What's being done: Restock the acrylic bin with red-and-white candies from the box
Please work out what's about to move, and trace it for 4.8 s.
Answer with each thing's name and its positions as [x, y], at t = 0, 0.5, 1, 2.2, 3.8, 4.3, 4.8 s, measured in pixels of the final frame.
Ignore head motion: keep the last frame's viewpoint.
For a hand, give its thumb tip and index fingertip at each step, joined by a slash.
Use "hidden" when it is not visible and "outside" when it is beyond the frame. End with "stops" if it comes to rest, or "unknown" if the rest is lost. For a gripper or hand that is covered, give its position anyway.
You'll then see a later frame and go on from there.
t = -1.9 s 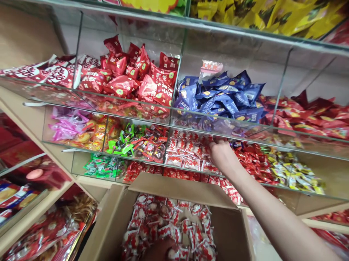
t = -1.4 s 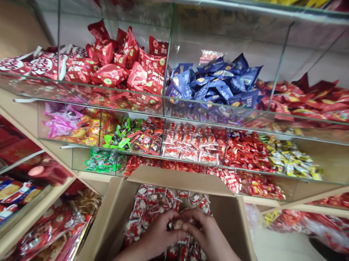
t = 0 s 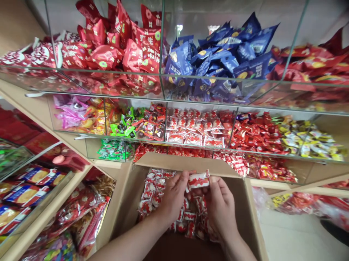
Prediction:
red-and-white wrapped candy: [198, 181] [197, 181] [187, 170] [175, 183] [217, 123] [221, 119] hidden
left hand: [187, 172]/[195, 171] [187, 172]/[195, 172] [189, 171]/[187, 159] [174, 189]/[174, 177] [221, 129]/[221, 115] [218, 152]/[223, 155] [198, 191]/[197, 180]
right hand: [212, 179]/[207, 187] [207, 181]/[204, 184] [202, 184]/[203, 177] [184, 209]/[178, 202] unknown

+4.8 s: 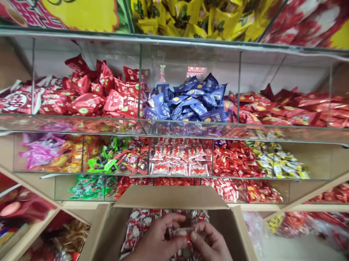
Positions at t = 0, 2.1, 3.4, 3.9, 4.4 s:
right hand: [193, 231]/[192, 234] [159, 142]/[163, 141] unknown

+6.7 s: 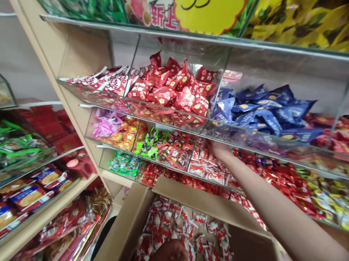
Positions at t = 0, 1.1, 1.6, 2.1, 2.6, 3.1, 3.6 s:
red-and-white wrapped candy: hidden hidden hidden hidden [216, 201] [223, 224] [219, 212]
right hand: [207, 141]/[205, 140] [195, 136]/[198, 137] [194, 142]/[199, 141] [209, 151]/[207, 149] [233, 229]/[224, 217] [240, 244]/[231, 238] [241, 249]/[234, 230]

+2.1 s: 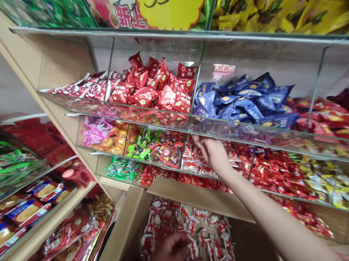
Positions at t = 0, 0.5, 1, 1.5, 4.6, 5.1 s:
red-and-white wrapped candy: hidden [206, 196] [213, 218] [209, 206] hidden hidden
left hand: [193, 237]/[193, 239] [213, 213]/[212, 223] [217, 229]/[213, 247] [217, 216]/[204, 190] unknown
right hand: [200, 147]/[198, 145] [222, 222]/[214, 211] [230, 235]/[221, 230] [232, 240]/[223, 222] [192, 150]/[193, 148] unknown

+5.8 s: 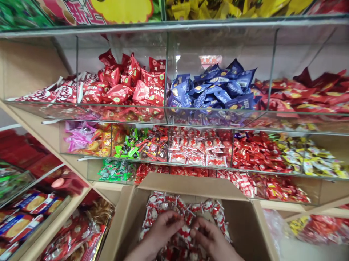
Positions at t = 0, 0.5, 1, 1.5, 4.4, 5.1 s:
red-and-white wrapped candy: [185, 231] [200, 207] [200, 206] [194, 211] hidden hidden
left hand: [183, 220]/[184, 220] [192, 195]/[198, 195] [194, 200]/[191, 188] [192, 213]/[190, 212] [180, 254]/[182, 242] [195, 204]/[194, 202]
right hand: [193, 230]/[195, 237] [212, 209]/[212, 217] [214, 218]/[214, 201] [201, 221]/[199, 212] [189, 250]/[180, 234] [208, 210]/[207, 216]

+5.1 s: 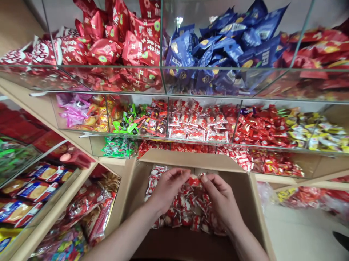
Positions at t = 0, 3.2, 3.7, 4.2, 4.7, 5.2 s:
left hand: [191, 173]/[190, 172] [197, 207]/[199, 207] unknown
right hand: [204, 179]/[202, 184] [203, 114]/[201, 115] [189, 204]/[180, 193] [185, 206]/[177, 194] [178, 199]/[179, 195] [188, 199]/[188, 191]

